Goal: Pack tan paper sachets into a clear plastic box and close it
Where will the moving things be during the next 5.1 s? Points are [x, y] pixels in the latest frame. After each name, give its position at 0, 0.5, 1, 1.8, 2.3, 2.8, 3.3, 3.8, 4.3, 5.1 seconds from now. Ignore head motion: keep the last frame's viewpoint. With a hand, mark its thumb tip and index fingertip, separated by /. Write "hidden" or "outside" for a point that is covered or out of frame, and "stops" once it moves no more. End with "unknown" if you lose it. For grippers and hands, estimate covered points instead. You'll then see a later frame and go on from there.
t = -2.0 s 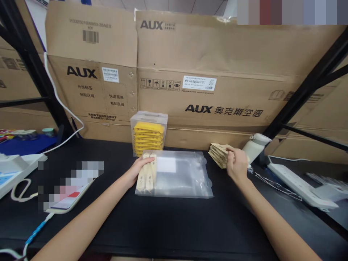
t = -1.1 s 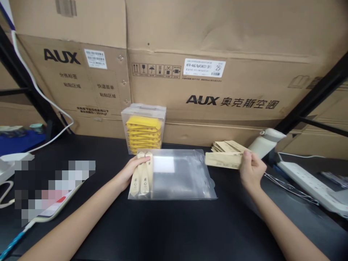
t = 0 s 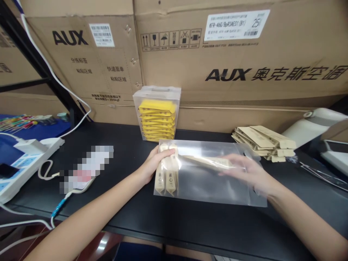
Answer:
clear plastic box: [207, 173] [210, 173] [212, 188] [208, 193] [188, 170] [191, 179] [191, 179] [192, 179] [191, 177] [188, 162]
tan paper sachet: [207, 162] [197, 175] [182, 182] [178, 181] [169, 169] [170, 174] [170, 174] [171, 174] [171, 173] [172, 165]
tan paper sachet: hidden hidden hidden hidden hidden [258, 137] [256, 138] [257, 137] [250, 142] [224, 153]
left hand: [176, 149]/[174, 148] [178, 151]/[175, 151] [183, 156]/[178, 155] [183, 167]/[175, 150] [170, 154]/[163, 145] [172, 158]/[167, 148] [173, 158]/[168, 148] [172, 159]/[167, 149] [172, 157]/[167, 148] [170, 148]/[162, 141]
right hand: [220, 170]/[216, 163] [210, 197]/[206, 182] [207, 216]/[186, 192] [202, 206]/[184, 185] [242, 152]/[235, 153] [252, 145]/[253, 142] [253, 147]/[249, 145] [270, 139]/[268, 136] [266, 137]/[269, 137] [235, 154]/[231, 151]

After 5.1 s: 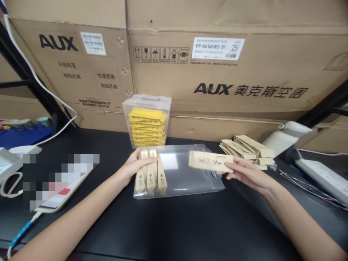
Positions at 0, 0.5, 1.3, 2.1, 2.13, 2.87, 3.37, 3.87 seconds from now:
clear plastic box: [177, 172] [189, 182] [197, 196] [182, 188] stops
tan paper sachet: [162, 175] [171, 186] [174, 198] [167, 190] stops
tan paper sachet: [212, 162] [192, 169] [180, 192] [172, 184] stops
tan paper sachet: hidden hidden hidden hidden hidden [235, 150] [234, 149] [244, 149]
left hand: [159, 157]/[152, 150] [166, 166]/[157, 159] [173, 179]/[177, 171] [165, 179]/[167, 170] stops
right hand: [222, 163]/[218, 160] [208, 171]/[198, 169] [197, 205]/[180, 178] [241, 151]/[236, 149] [245, 149]/[241, 148] [233, 159]/[230, 152] [237, 159]/[233, 149] [258, 146]/[266, 137]

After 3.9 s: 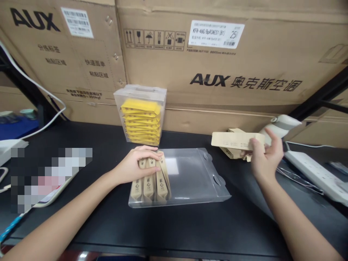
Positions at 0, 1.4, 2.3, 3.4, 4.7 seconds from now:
clear plastic box: [177, 178] [182, 179] [188, 179] [187, 180] [192, 178]
tan paper sachet: [237, 141] [174, 179] [181, 188] [181, 190] hidden
tan paper sachet: hidden [231, 146] [229, 144] [239, 146] [186, 174]
left hand: [159, 169]/[161, 161] [163, 167]/[164, 163] [169, 168]/[175, 160] [166, 174]/[177, 163] [177, 177]/[187, 167]
right hand: [251, 138]/[259, 129] [190, 190]/[176, 176] [230, 146]/[229, 141] [243, 141]/[243, 143] [210, 195]/[191, 169]

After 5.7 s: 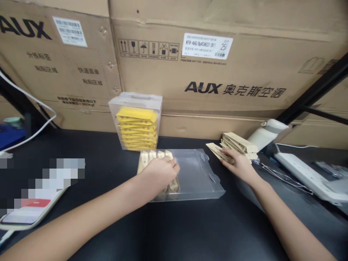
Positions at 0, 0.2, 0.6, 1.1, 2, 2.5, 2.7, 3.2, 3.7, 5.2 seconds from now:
tan paper sachet: [220, 152] [216, 151] [220, 146] [230, 161] [185, 174] [181, 177] [181, 178] [182, 178] [182, 178] hidden
tan paper sachet: hidden hidden hidden hidden hidden hidden [239, 142] [241, 141] [247, 141] [184, 173]
left hand: [165, 170]/[172, 168] [166, 169]/[171, 167] [163, 166]/[170, 157] [158, 167]/[169, 155] [163, 168]/[172, 156] [182, 175]/[175, 158] [182, 174]/[174, 160] stops
right hand: [221, 158]/[219, 152] [217, 160]/[216, 152] [231, 145]/[222, 148] [232, 157]/[233, 159] [201, 193]/[187, 175] [199, 197]/[185, 187] [210, 187]/[196, 182] [248, 146]/[256, 141] [257, 143]/[264, 140] [204, 161]/[190, 167]

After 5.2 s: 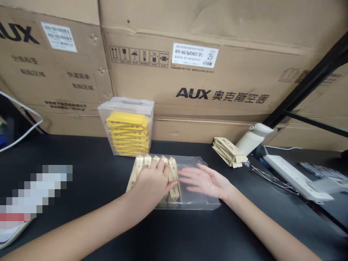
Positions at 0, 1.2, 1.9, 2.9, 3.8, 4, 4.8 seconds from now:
tan paper sachet: [229, 147] [228, 148] [227, 147] [200, 184] [196, 182] [195, 183] [187, 183]
left hand: [172, 179]/[165, 165] [173, 178]/[173, 167] [174, 179]/[174, 167] [164, 165]/[173, 162] [164, 168]/[173, 162] [164, 169]/[173, 162] [174, 185]/[179, 170]
right hand: [195, 164]/[182, 171] [228, 153]/[231, 151] [244, 148]/[234, 146] [216, 182]/[203, 162] [211, 178]/[199, 163] [208, 177]/[204, 170] [190, 177]/[187, 162]

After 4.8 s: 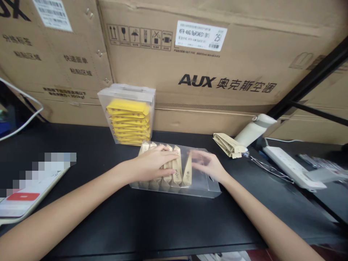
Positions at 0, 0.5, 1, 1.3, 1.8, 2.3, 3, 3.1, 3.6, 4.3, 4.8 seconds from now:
tan paper sachet: [231, 142] [231, 142] [231, 141] [235, 136] [215, 165] [202, 174] [199, 173] [199, 173] [200, 174] [193, 171] [191, 169]
left hand: [175, 171]/[180, 158] [176, 170]/[187, 167] [179, 176]/[184, 166] [176, 180]/[183, 168] stops
right hand: [190, 165]/[188, 152] [195, 171]/[191, 168] [232, 143]/[241, 141] [238, 139]/[246, 135] [217, 151]/[221, 158] [209, 167]/[207, 171] [208, 161]/[204, 161] [209, 160]/[205, 162] [210, 163]/[211, 167] [206, 152]/[196, 160] [205, 150]/[190, 163]

